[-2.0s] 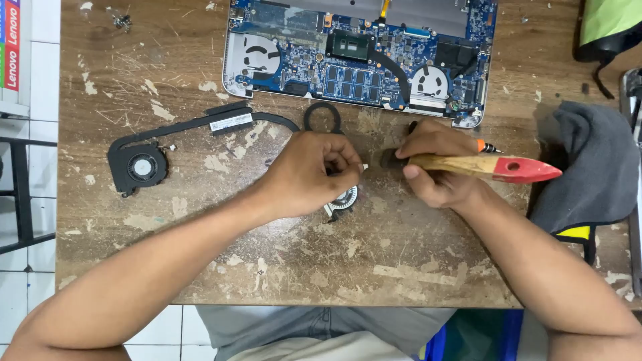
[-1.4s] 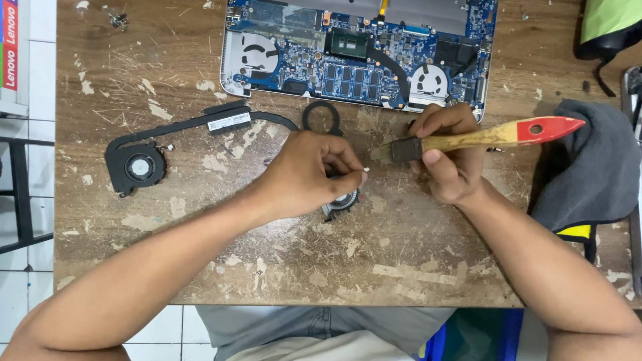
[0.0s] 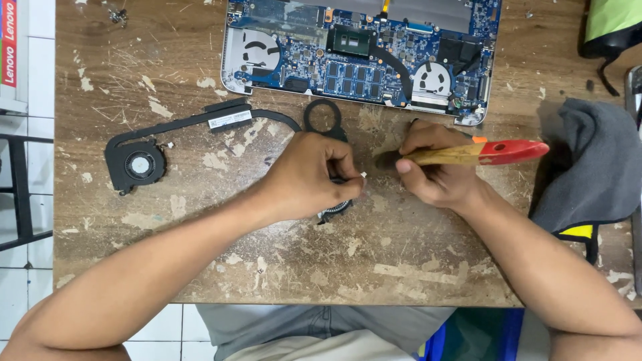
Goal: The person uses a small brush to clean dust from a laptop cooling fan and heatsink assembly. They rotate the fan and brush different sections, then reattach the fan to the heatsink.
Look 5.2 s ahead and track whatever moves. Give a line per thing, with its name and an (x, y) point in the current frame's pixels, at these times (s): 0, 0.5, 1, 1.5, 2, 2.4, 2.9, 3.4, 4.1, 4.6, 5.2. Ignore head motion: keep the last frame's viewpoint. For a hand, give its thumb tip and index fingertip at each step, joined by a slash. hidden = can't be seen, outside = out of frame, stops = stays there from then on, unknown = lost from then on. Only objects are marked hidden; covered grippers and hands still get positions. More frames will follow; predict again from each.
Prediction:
wooden brush with red handle tip: (461, 154) (457, 165) (445, 151) (455, 147) (444, 147) (440, 145) (451, 144) (444, 146) (451, 142) (440, 139) (447, 133)
right hand: (397, 158)/(401, 152) (385, 173)/(390, 162) (387, 155)/(390, 150) (396, 157)/(397, 152) (385, 159)/(385, 154) (385, 158)/(385, 153) (392, 158)/(391, 156) (387, 161)/(388, 159) (395, 159)/(392, 153) (385, 156)/(385, 154) (395, 150)/(392, 148)

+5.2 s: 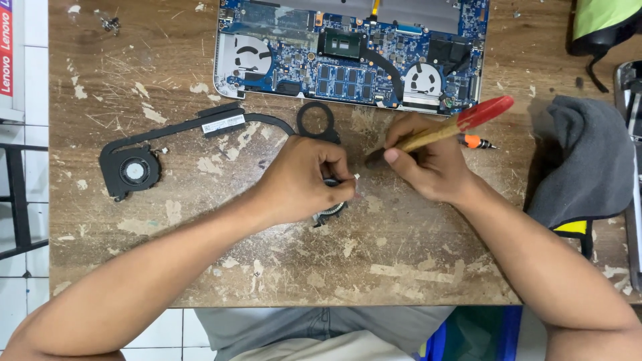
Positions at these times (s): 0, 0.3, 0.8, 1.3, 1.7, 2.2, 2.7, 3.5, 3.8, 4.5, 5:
wooden brush with red handle tip: (437, 132) (431, 135) (433, 132) (442, 127) (439, 130) (442, 132) (428, 126) (420, 126) stops

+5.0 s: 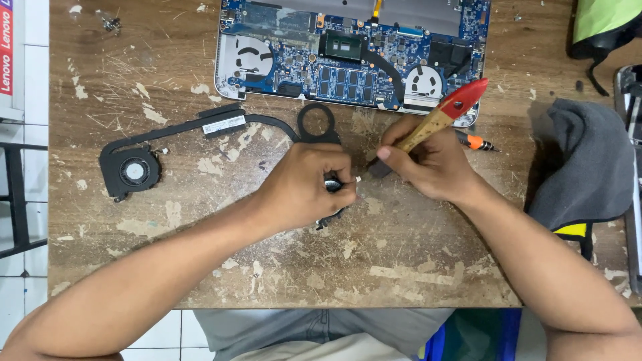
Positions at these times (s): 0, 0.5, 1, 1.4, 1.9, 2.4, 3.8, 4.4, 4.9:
wooden brush with red handle tip: (423, 130) (432, 134) (427, 131) (453, 124) (443, 144) (445, 150) (438, 150) (438, 137) (453, 129)
left hand: (350, 183)/(340, 192) (350, 183)/(340, 192) (353, 183)/(344, 192) (356, 182)/(356, 188) (354, 184)/(354, 188) (355, 183)/(354, 187) (355, 179)/(343, 191) (354, 181)/(348, 190) (353, 172)/(359, 179)
right hand: (379, 150)/(376, 149) (384, 156)/(381, 149) (378, 149)/(377, 149) (413, 138)/(398, 131) (383, 156)/(381, 150) (387, 163)/(385, 154) (386, 167)/(377, 160) (391, 150)/(386, 152) (415, 141)/(396, 137)

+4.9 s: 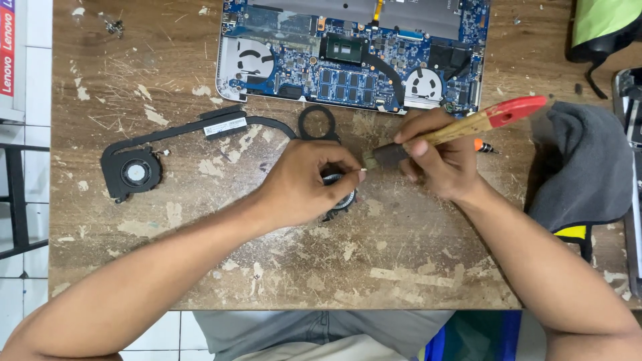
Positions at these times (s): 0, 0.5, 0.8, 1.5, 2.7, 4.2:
wooden brush with red handle tip: (454, 130) (452, 126) (454, 126) (449, 124) (449, 125) (434, 123)
right hand: (416, 142)/(398, 138) (412, 141)/(398, 142) (420, 139)/(400, 136) (410, 142)/(397, 144) (405, 136)/(397, 139) (392, 143)/(387, 152)

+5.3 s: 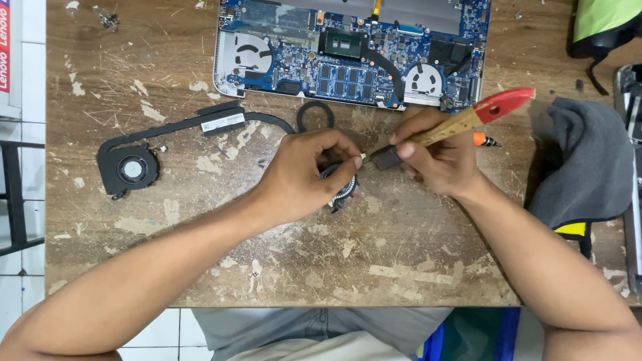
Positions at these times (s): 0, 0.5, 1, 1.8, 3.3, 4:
left hand: (352, 166)/(356, 164) (351, 168)/(355, 175) (352, 172)/(347, 180) (355, 171)/(348, 178) (353, 170)/(342, 173) (359, 185)/(346, 168)

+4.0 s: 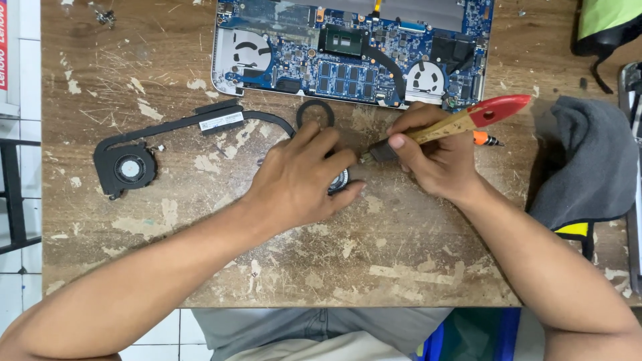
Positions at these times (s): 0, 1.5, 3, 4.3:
wooden brush with red handle tip: (444, 127) (434, 138) (435, 140) (448, 120)
left hand: (358, 185)/(346, 167) (356, 187)/(346, 160) (358, 186)/(345, 161) (361, 195)/(359, 168)
right hand: (394, 134)/(389, 133) (379, 152)/(378, 147) (379, 152)/(380, 146) (402, 127)/(397, 132)

